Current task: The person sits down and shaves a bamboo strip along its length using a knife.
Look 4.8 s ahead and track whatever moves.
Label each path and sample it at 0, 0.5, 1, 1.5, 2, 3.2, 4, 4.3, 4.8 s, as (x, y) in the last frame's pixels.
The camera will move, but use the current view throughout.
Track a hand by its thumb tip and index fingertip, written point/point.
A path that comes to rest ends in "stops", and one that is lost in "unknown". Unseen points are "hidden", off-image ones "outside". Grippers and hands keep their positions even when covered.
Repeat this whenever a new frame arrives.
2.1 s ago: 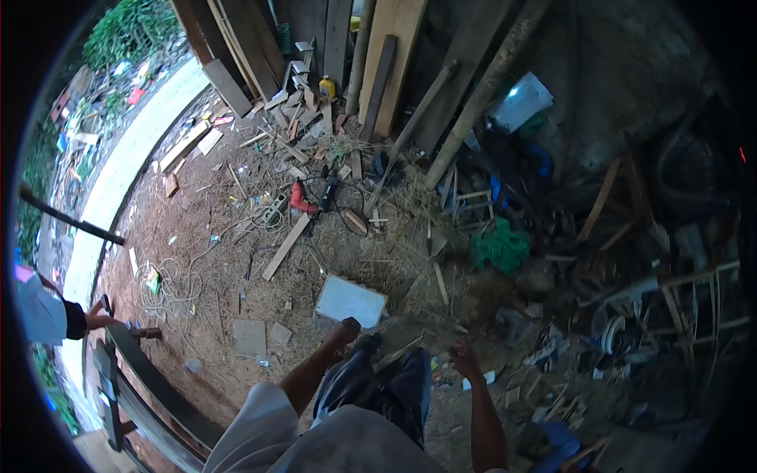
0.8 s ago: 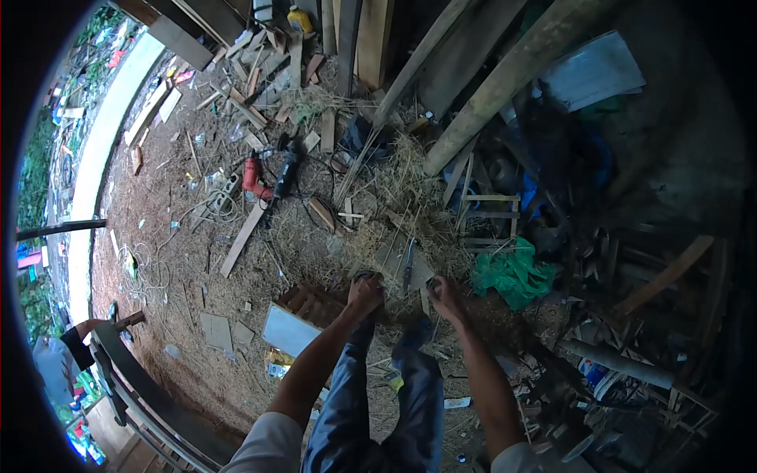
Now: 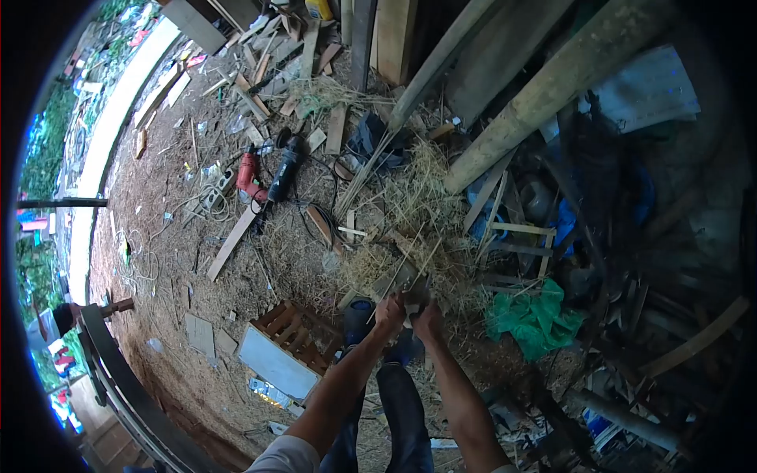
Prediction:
knife with dark handle: (423, 300) (460, 296) hidden (649, 237) (495, 383) (444, 284) (419, 300) (410, 318) (420, 318)
thin bamboo strip: (392, 284) (425, 338) (300, 399) (319, 252) (333, 326) (427, 270) (427, 297) (389, 317) (362, 330)
left hand: (406, 302)/(402, 296) (402, 426)/(396, 406) unknown
right hand: (413, 309)/(422, 300) (463, 352)/(467, 347) unknown

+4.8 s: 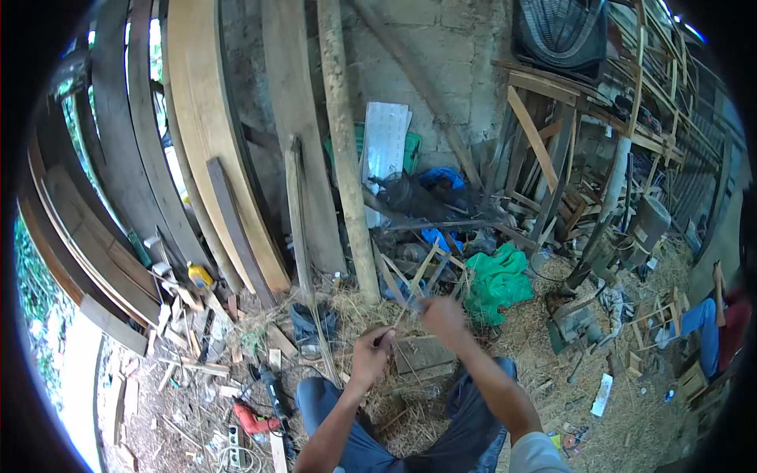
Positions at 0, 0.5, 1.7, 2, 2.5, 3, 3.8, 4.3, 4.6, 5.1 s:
knife with dark handle: (416, 306) (442, 292) (472, 271) (476, 255) (468, 217) (470, 232) (402, 312) (442, 280) (476, 267) (412, 310)
thin bamboo strip: (395, 324) (415, 320) (422, 301) (425, 290) (415, 275) (419, 290) (402, 301) (411, 305) (408, 314) (411, 312)
left hand: (394, 334)/(395, 330) (409, 335)/(409, 334) (407, 323)/(411, 325) (400, 324)/(407, 330) (396, 303)/(400, 305) (407, 306)/(412, 310) (398, 313)/(403, 315) (403, 323)/(408, 316) (396, 338)/(401, 332) (405, 328)/(410, 320)
right hand: (419, 309)/(425, 309) (447, 288)/(448, 295) (475, 274)/(479, 281) (461, 258)/(455, 260) (441, 226)/(443, 233) (443, 236)/(441, 242) (416, 299)/(419, 302) (452, 279)/(455, 283) (477, 274)/(483, 280) (422, 307)/(421, 304)

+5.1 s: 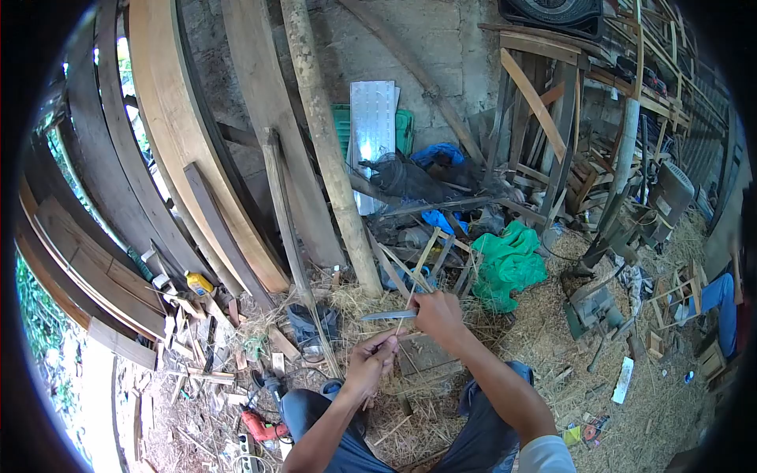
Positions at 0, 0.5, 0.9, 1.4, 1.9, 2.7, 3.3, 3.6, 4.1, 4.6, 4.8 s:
knife with dark handle: (405, 315) (480, 251) (488, 262) (402, 326) (464, 248) (397, 315) (398, 301) (444, 253) (410, 297) (456, 274) (385, 325)
thin bamboo strip: (401, 319) (433, 337) (424, 317) (407, 315) (406, 328) (397, 303) (390, 307) (389, 317) (397, 316) (391, 321) (389, 317)
left hand: (394, 340)/(401, 329) (413, 363)/(420, 356) (409, 340)/(418, 333) (395, 336)/(405, 330) (389, 349)/(401, 346) (388, 318)/(397, 320) (385, 319)/(392, 318) (377, 335)/(384, 335) (385, 339)/(389, 332) (379, 338)/(383, 333) (381, 336)/(383, 329)
right hand: (416, 311)/(415, 306) (486, 263)/(492, 270) (482, 262)/(484, 274) (412, 321)/(412, 314) (472, 260)/(479, 266) (409, 311)/(412, 308) (409, 290)/(414, 294) (449, 261)/(454, 263) (420, 295)/(421, 292) (455, 274)/(460, 279) (401, 318)/(405, 317)

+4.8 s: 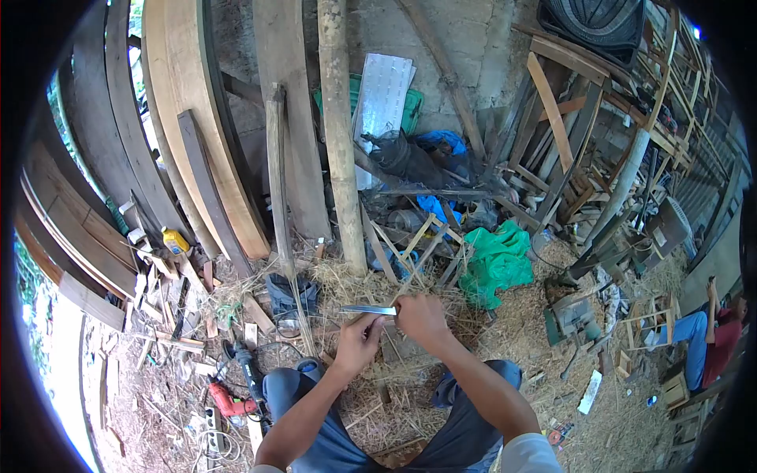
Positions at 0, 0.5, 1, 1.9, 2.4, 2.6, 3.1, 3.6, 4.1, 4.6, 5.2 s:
knife with dark handle: (383, 311) (420, 264) (457, 256) (425, 264) (459, 246) (465, 251) (396, 298) (433, 261) (467, 256) (397, 287) (413, 282)
left hand: (381, 323)/(383, 315) (380, 316)/(382, 305) (376, 313)/(376, 305) (383, 319)/(388, 312) (378, 325)/(384, 318) (375, 324)/(381, 320) (385, 319)/(393, 315) (384, 328)/(392, 328) (379, 325)/(387, 328) (373, 314)/(381, 316) (378, 332)/(383, 334)
right hand: (402, 305)/(405, 304) (437, 268)/(443, 274) (450, 264)/(456, 265) (435, 269)/(440, 269) (457, 261)/(464, 265) (461, 259)/(466, 263) (411, 299)/(414, 299) (443, 267)/(448, 272) (463, 259)/(469, 268) (405, 297)/(402, 294) (419, 286)/(414, 292)

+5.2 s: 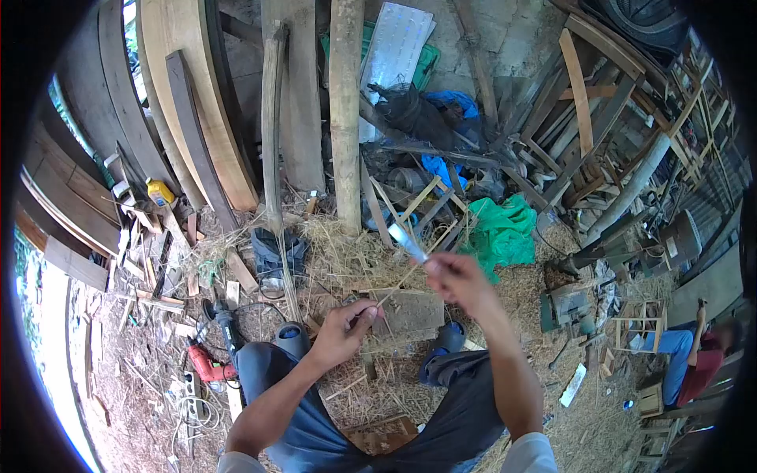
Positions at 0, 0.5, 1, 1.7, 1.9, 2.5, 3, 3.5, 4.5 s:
knife with dark handle: (421, 257) (401, 286) (409, 276) (394, 284) (387, 298) (409, 274) (459, 253) (444, 273) (446, 260)
thin bamboo strip: (396, 286) (407, 270) (410, 279) (399, 277) (396, 287) (391, 280) (380, 267) (404, 303) (391, 298)
left hand: (375, 314)/(380, 314) (369, 308)/(372, 305) (376, 313)/(380, 312) (378, 305)/(382, 301) (378, 307)/(383, 307) (377, 295)/(383, 303) (361, 293)/(371, 300) (378, 321)/(389, 327) (376, 317)/(380, 313)
right hand: (428, 263)/(421, 269) (411, 282)/(403, 275) (412, 279)/(397, 278) (396, 288)/(394, 294) (393, 298)/(397, 310) (411, 273)/(413, 284) (459, 247)/(453, 256) (446, 266)/(432, 271) (449, 265)/(444, 269)

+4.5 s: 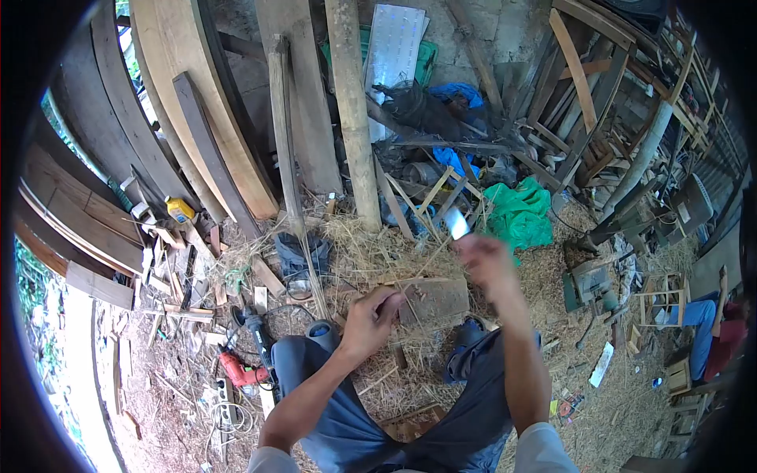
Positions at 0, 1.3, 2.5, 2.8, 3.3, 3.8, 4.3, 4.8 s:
knife with dark handle: (462, 239) (457, 265) (451, 254) (398, 321) (429, 271) (417, 298) (443, 268) (405, 313)
thin bamboo strip: (414, 278) (382, 284) (422, 331) (419, 321) (419, 325) (413, 327) (411, 330) (406, 330)
left hand: (401, 297)/(404, 293) (384, 277)/(395, 279) (417, 332)/(424, 344) (412, 335)/(417, 344) (415, 336)/(421, 346) (405, 341)/(410, 351) (402, 350)/(405, 357) (402, 341)/(410, 327)
right hand: (466, 243)/(462, 249) (454, 273)/(447, 266) (464, 262)/(462, 261) (416, 309)/(420, 308) (445, 274)/(444, 273) (434, 294)/(434, 292) (452, 273)/(454, 270) (420, 306)/(425, 307)

